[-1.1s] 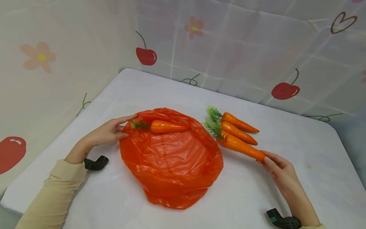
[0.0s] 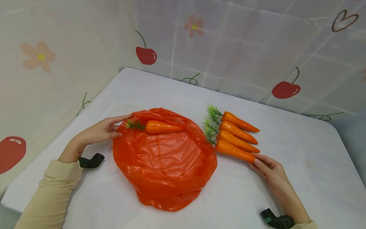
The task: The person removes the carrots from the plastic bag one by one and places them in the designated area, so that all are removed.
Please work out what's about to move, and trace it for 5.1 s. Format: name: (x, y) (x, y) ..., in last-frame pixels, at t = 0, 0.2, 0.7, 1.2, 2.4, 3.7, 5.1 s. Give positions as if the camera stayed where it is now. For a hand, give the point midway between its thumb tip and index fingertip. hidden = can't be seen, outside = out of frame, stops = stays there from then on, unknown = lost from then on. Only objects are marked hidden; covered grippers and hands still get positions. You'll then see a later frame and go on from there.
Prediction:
orange carrot with green leaves: (162, 127) (162, 127) (162, 127) (162, 127) (162, 127) (161, 130) (163, 136)
right hand: (254, 157) (253, 157) (252, 158) (253, 156) (223, 134) (173, 130) (177, 138)

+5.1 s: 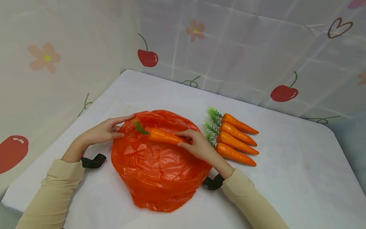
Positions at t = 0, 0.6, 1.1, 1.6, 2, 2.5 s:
orange carrot with green leaves: (165, 137) (195, 138) (226, 146) (237, 161) (234, 164) hidden
right hand: (178, 139) (208, 145) (238, 153) (249, 168) (246, 170) unknown

